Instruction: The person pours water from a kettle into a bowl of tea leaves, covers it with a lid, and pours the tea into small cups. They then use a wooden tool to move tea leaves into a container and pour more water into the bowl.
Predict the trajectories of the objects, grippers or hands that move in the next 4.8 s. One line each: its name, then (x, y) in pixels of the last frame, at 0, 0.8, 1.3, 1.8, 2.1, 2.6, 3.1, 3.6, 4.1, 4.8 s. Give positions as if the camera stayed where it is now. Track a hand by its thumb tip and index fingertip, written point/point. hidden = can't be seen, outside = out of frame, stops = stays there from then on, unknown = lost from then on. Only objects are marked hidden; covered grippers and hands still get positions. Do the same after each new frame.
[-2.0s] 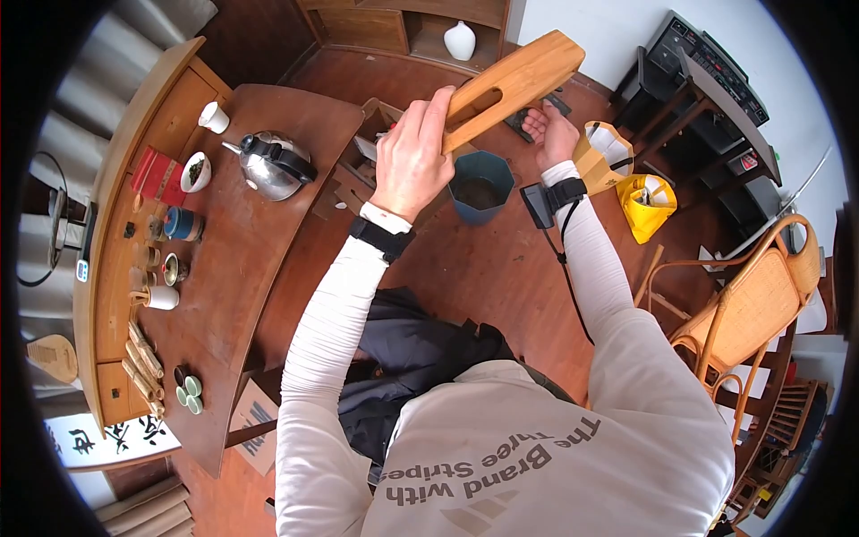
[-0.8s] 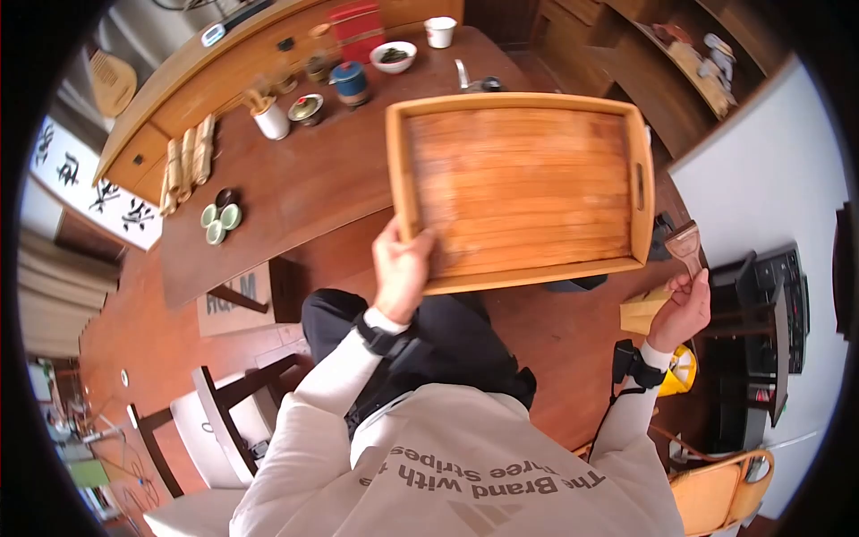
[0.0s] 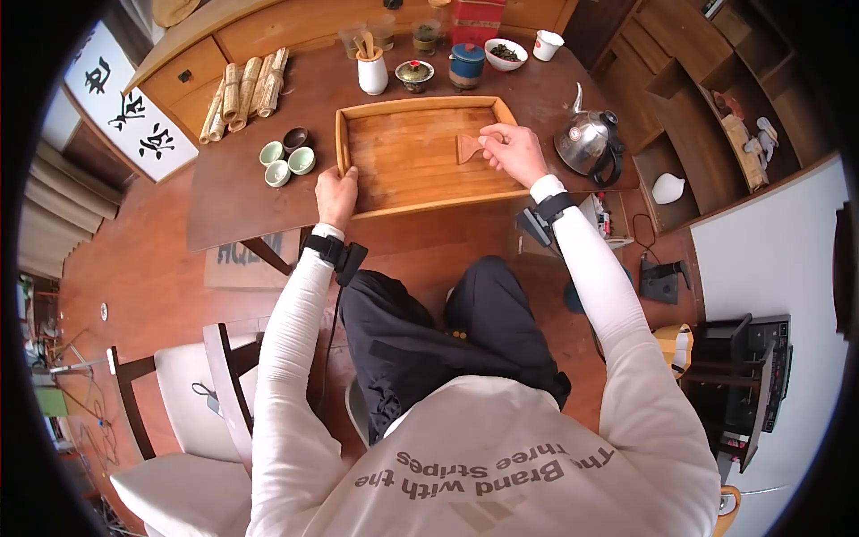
small wooden brush: (471, 148) (481, 168) (481, 168) (481, 168) (481, 168) (478, 165) (385, 117) (429, 117) (366, 138) (419, 129)
gray seat: (357, 405) (355, 397) (345, 355) (337, 307) (338, 299) stops
left hand: (353, 170)/(349, 176) (365, 410)/(360, 418) (347, 392)/(352, 393) (345, 336)/(341, 346) (340, 322)/(337, 337) (344, 178)/(332, 175) (346, 164)/(338, 170) stops
right hand: (480, 139)/(481, 137) (553, 344)/(555, 346) (533, 314)/(531, 316) (529, 287)/(532, 292) (516, 193)/(522, 192) (501, 171)/(503, 167) (394, 112)/(393, 109) (432, 111)/(433, 109) (371, 125)/(373, 125) (422, 118)/(420, 117)

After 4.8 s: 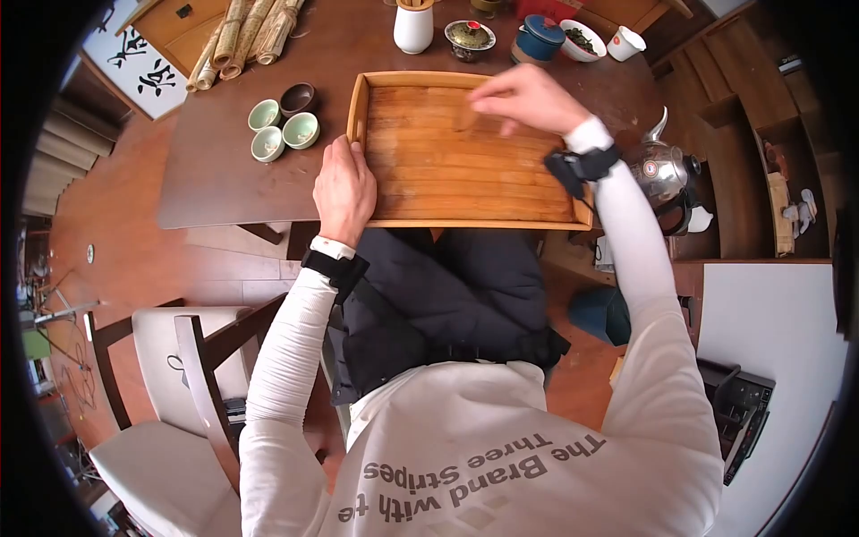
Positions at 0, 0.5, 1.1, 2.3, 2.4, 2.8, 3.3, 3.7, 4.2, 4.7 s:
small wooden brush: (468, 115) (465, 136) (446, 140) (390, 179) (407, 190) (362, 163) (381, 194) (393, 132) (398, 159) (385, 122)
left hand: (358, 144)/(350, 145) (354, 144)/(349, 146) (355, 144)/(348, 155) (377, 169)/(377, 168) (387, 174)/(388, 171) (363, 138)/(363, 133) (386, 167)/(390, 164) (391, 107)/(396, 101) (391, 130)/(395, 124) (389, 106)/(394, 100)
right hand: (479, 105)/(473, 101) (476, 136)/(471, 126) (455, 135)/(450, 131) (526, 117)/(531, 103) (551, 115)/(556, 108) (567, 108)/(566, 109) (571, 105)/(561, 110) (566, 107)/(559, 110) stops

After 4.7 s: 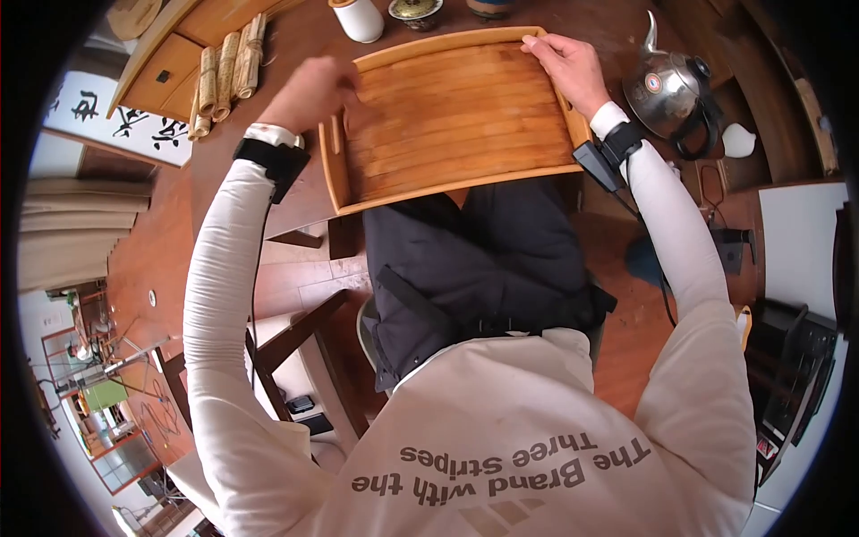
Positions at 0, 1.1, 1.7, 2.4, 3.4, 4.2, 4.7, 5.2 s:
small wooden brush: (357, 115) (500, 108) (540, 129) (450, 93) (394, 105) (474, 103) (526, 108) (443, 67)
left hand: (348, 101)/(353, 93) (484, 84)/(482, 80) (528, 98)/(519, 90) (430, 59)/(421, 62) (326, 95)/(329, 85) (321, 98)/(320, 91) stops
right hand: (526, 42)/(526, 44) (527, 41)/(527, 46) (526, 44)/(528, 48) (520, 45)/(523, 51) (393, 78)/(401, 80) (409, 132)/(421, 130) (530, 80)/(539, 92) (455, 62)/(461, 51)

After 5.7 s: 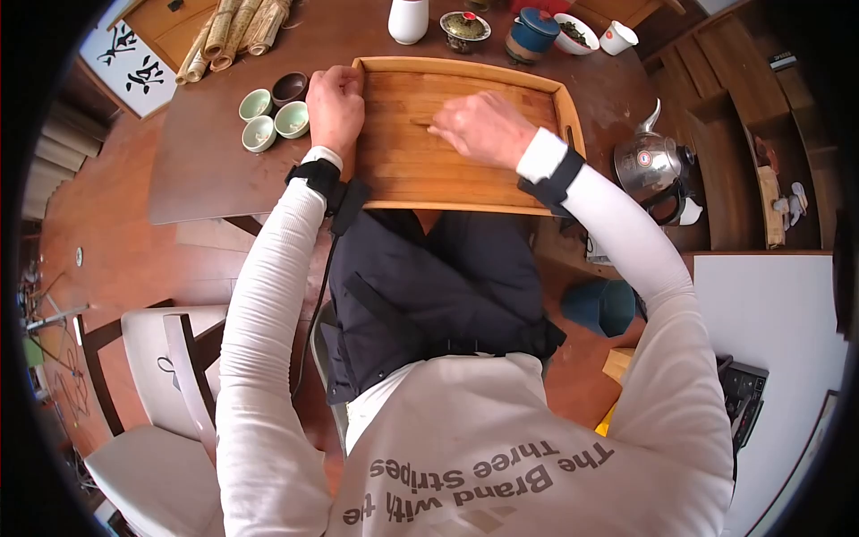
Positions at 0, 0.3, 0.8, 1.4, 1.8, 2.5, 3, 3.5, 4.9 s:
small wooden brush: (425, 124) (450, 115) (488, 103) (508, 148) (505, 112) (514, 85) (538, 102) (551, 106) (553, 129)
right hand: (436, 135)/(450, 132) (453, 145)/(472, 143) (487, 113)/(499, 113) (516, 148)/(535, 151) (512, 105)/(533, 112) (522, 84)/(533, 88) (550, 109)/(560, 111) (563, 115)/(569, 117) (563, 113)/(572, 124)

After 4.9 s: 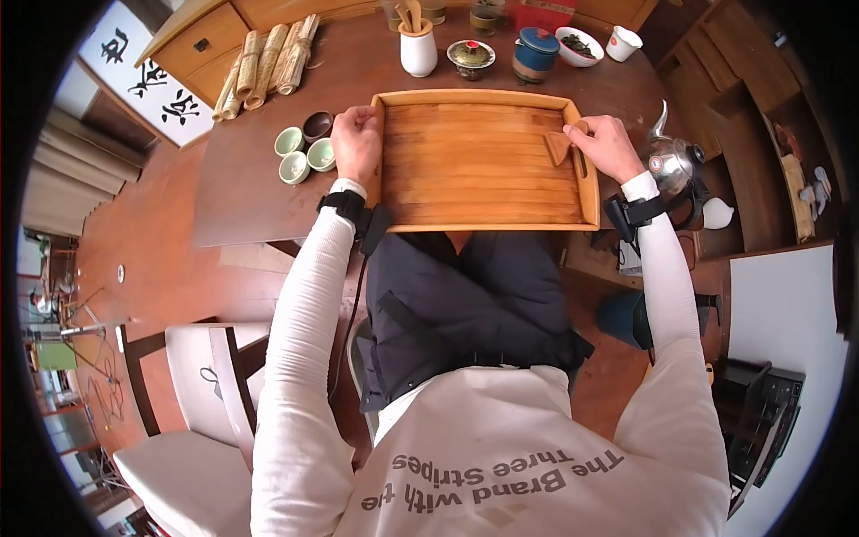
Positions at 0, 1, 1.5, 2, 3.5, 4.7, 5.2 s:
small wooden brush: (560, 145) (562, 148) (580, 166) hidden (385, 115) (568, 112) (569, 134)
right hand: (567, 128)/(578, 138) (566, 127)/(566, 126) (580, 151)/(579, 152) (563, 173)/(565, 174) (377, 103)/(387, 103) (559, 91)/(564, 93) (562, 115)/(567, 118)

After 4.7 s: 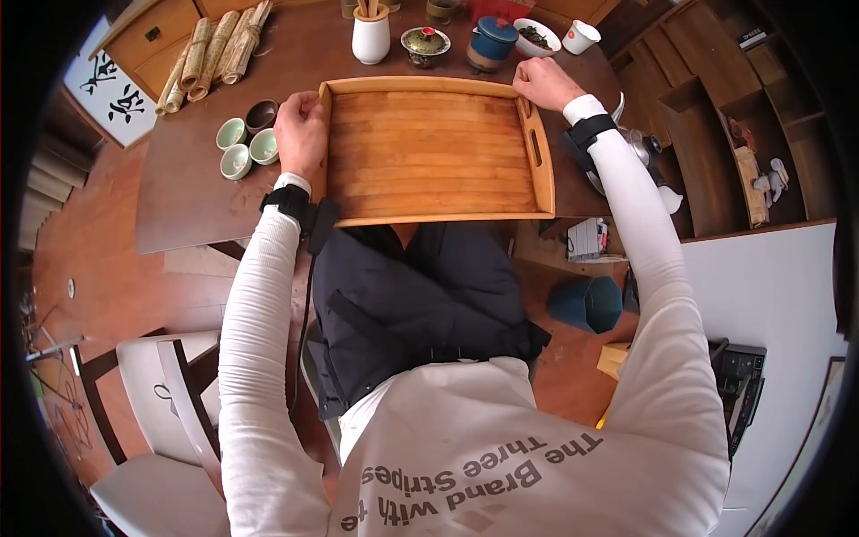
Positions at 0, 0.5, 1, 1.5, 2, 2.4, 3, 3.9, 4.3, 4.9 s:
small wooden brush: (523, 102) (524, 123) (506, 173) (425, 178) (446, 165) (488, 168) (520, 180) stops
left hand: (316, 106)/(313, 97) (316, 107)/(314, 97) (316, 105)/(313, 96) (317, 106)/(314, 97) (316, 105)/(314, 96) (317, 106)/(315, 97) (318, 107)/(315, 99) (327, 84)/(314, 81) (390, 25)/(347, 8) (393, 11)/outside
right hand: (516, 81)/(520, 83) (519, 104)/(523, 107) (502, 159)/(505, 157) (410, 188)/(425, 182) (445, 156)/(450, 152) (514, 155)/(514, 156) (549, 177)/(546, 176) (575, 168)/(566, 180) stops

